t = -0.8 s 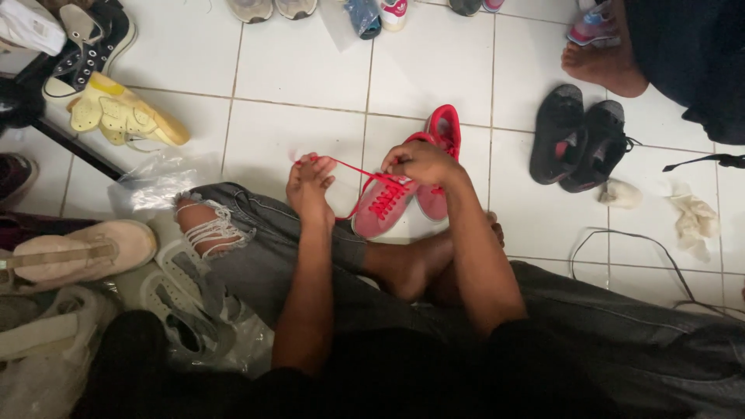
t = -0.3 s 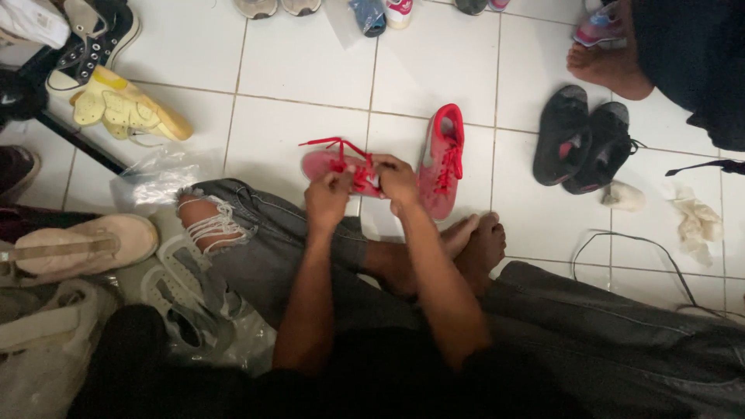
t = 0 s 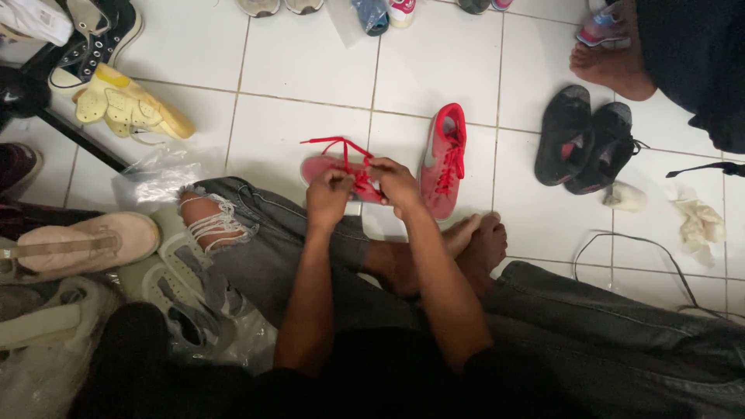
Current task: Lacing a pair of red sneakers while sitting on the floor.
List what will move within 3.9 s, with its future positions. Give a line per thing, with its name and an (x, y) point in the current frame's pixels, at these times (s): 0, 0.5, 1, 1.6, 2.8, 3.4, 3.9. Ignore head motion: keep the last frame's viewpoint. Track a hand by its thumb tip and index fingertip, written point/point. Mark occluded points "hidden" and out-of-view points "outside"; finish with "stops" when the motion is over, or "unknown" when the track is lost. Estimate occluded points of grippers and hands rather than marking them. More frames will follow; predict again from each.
red sneaker: (347, 178) (348, 189) (354, 187) stops
red shoelace: (355, 162) (359, 172) (365, 173) (364, 171) (385, 167) (373, 154) (370, 168)
left hand: (350, 179)/(348, 178) (356, 175)/(356, 169) (356, 175)/(360, 172) (366, 179)/(369, 178) (367, 183)/(372, 176) (377, 167)/(377, 161) (368, 163)/(370, 158)
right hand: (367, 171)/(369, 162) (369, 182)/(367, 173) (376, 171)/(373, 165) (378, 179)/(372, 170) (418, 128)/(419, 136) (374, 134)/(371, 126) (376, 178)/(378, 169)

